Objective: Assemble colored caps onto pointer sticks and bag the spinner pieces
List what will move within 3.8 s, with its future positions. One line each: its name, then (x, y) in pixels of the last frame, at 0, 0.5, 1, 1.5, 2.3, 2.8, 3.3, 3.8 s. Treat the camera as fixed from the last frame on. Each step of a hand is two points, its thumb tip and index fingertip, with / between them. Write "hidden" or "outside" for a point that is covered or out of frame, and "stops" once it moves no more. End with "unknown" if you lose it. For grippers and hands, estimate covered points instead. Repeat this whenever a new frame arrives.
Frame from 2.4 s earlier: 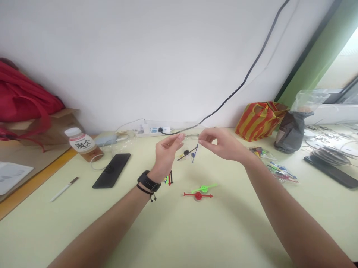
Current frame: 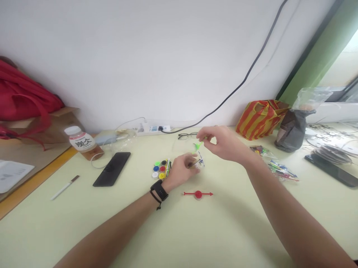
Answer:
green spinner arrow: (197, 147) (190, 161) (188, 161) (189, 165) (190, 166) (193, 163) (193, 164) (190, 161)
left hand: (201, 171)/(199, 158) (198, 170)/(198, 161) (196, 168)/(193, 164) (200, 171)/(198, 165) (199, 171)/(201, 165) (198, 169)/(200, 163) (200, 171)/(201, 164) (197, 166)/(197, 158)
right hand: (208, 143)/(200, 144) (204, 150)/(196, 153) (201, 147)/(198, 150) (198, 160)/(194, 157) (195, 167)/(197, 168) (190, 146)/(207, 159) (191, 147)/(210, 160) (194, 192)/(191, 188)

